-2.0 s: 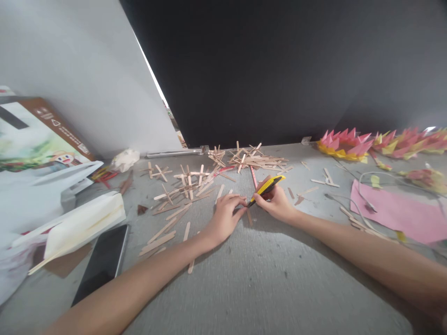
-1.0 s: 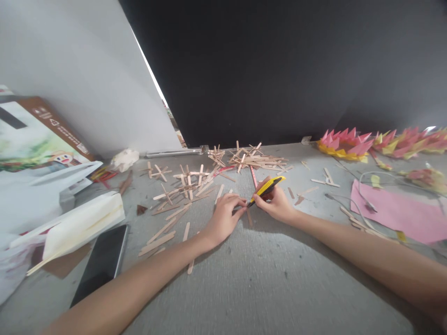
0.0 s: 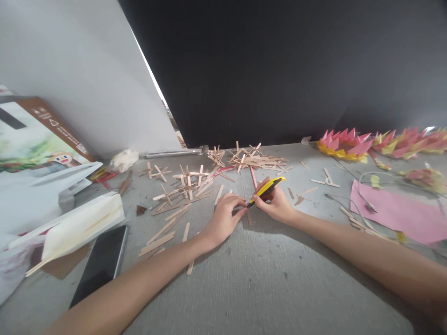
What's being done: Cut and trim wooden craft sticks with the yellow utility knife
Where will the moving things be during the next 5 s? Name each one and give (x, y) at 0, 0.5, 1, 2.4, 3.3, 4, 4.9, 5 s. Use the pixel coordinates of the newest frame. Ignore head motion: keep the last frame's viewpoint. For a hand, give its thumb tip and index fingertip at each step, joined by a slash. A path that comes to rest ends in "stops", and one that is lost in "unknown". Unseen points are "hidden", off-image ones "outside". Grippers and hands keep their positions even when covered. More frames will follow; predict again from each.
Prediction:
yellow and black utility knife: (263, 190) (262, 190) (263, 190) (263, 189) (255, 192) (250, 190) (252, 198) (253, 198)
left hand: (247, 208)/(247, 209) (247, 207)/(248, 204) (250, 214)/(254, 213) (243, 212)/(257, 208) (243, 214)/(256, 213) (242, 211)/(256, 204) (262, 226)/(252, 201) (263, 226)/(253, 201)
right hand: (251, 197)/(257, 197) (250, 197)/(257, 197) (251, 197)/(257, 197) (253, 197)/(257, 197) (245, 203)/(252, 206) (245, 192)/(250, 196) (256, 196)/(264, 203) (256, 196)/(263, 203)

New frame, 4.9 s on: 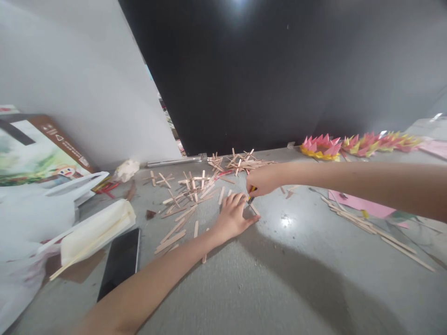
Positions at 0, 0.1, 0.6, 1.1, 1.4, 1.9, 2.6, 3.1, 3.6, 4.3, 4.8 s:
yellow and black utility knife: (251, 194) (252, 194) (254, 194) (256, 194) (257, 194) (259, 192) (257, 194) (265, 193) (255, 195) (265, 192) (252, 197)
right hand: (255, 192)/(262, 196) (255, 192)/(261, 197) (258, 194)/(258, 200) (257, 194)/(258, 199) (256, 193)/(259, 199) (258, 194)/(256, 199) (257, 194)/(260, 199) (263, 195)/(257, 197) (256, 194)/(260, 198) (263, 195)/(258, 197) (254, 194)/(259, 198)

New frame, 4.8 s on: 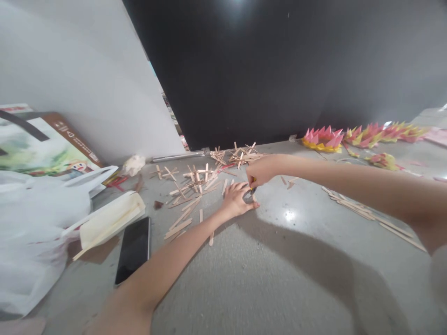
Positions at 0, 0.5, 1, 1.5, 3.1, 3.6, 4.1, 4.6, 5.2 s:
yellow and black utility knife: (253, 187) (261, 184) (255, 186) (259, 183) (265, 186) (268, 177) (264, 186) (266, 185) (261, 193)
wooden craft stick: (254, 197) (254, 197) (254, 198) (254, 197) (253, 197) (246, 187) (241, 184) stops
left hand: (260, 206)/(253, 190) (262, 206)/(255, 189) (261, 206)/(254, 189) (262, 206)/(255, 189) (262, 206)/(255, 188) (252, 199)/(248, 179) (250, 193)/(238, 175) stops
right hand: (255, 185)/(260, 188) (260, 185)/(257, 188) (257, 187)/(262, 190) (259, 184)/(255, 188) (264, 188)/(260, 193) (272, 180)/(264, 178) (269, 187)/(261, 187) (271, 187)/(264, 186) (266, 197)/(258, 190)

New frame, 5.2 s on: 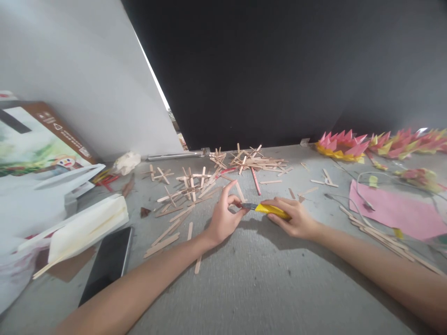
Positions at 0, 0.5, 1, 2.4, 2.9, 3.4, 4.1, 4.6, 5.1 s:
yellow and black utility knife: (264, 208) (264, 202) (264, 200) (263, 201) (263, 201) (263, 201) (268, 200) stops
left hand: (248, 208)/(236, 182) (251, 207)/(238, 182) (252, 208)/(242, 183) (255, 212)/(244, 186) (255, 212)/(245, 186) (254, 211)/(245, 186) (255, 213)/(247, 186) stops
right hand: (270, 215)/(261, 205) (271, 205)/(260, 195) (273, 202)/(261, 194) (271, 203)/(260, 194) (272, 203)/(260, 195) (271, 203)/(260, 195) (274, 201)/(264, 197) (273, 200)/(266, 203) (272, 199)/(265, 202)

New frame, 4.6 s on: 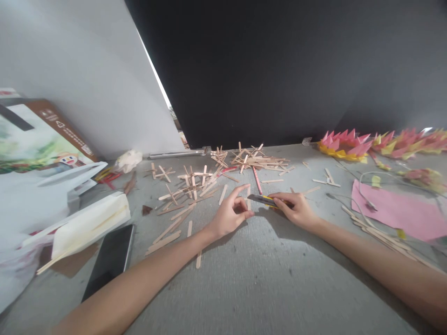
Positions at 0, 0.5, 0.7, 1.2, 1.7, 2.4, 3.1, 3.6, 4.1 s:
wooden craft stick: (249, 197) (249, 198) (251, 199) (248, 197) (249, 197) (248, 197) (242, 188) stops
left hand: (258, 213)/(250, 186) (258, 213)/(250, 186) (259, 215)/(252, 188) (256, 212)/(250, 185) (257, 213)/(250, 186) (256, 212)/(249, 185) (251, 202)/(239, 177) (249, 200)/(236, 176) (250, 202)/(240, 178)

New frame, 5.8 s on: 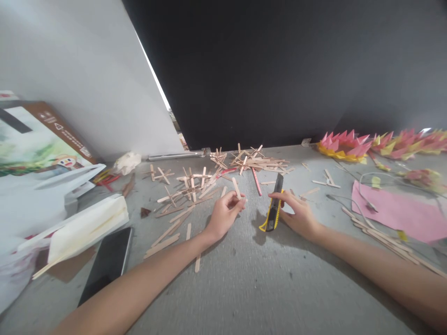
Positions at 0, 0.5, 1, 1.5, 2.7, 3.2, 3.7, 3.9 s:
yellow and black utility knife: (275, 206) (288, 207) (287, 208) (286, 210) (287, 219) stops
left hand: (247, 199)/(244, 199) (248, 201)/(233, 178) (245, 201)/(233, 179) (239, 194)/(242, 194) (235, 190)/(232, 208) (237, 191)/(229, 208) (238, 193)/(234, 206) (240, 194)/(238, 204)
right hand: (278, 206)/(268, 199) (275, 211)/(271, 200) (275, 212)/(271, 202) (274, 214)/(270, 203) (272, 217)/(270, 210) stops

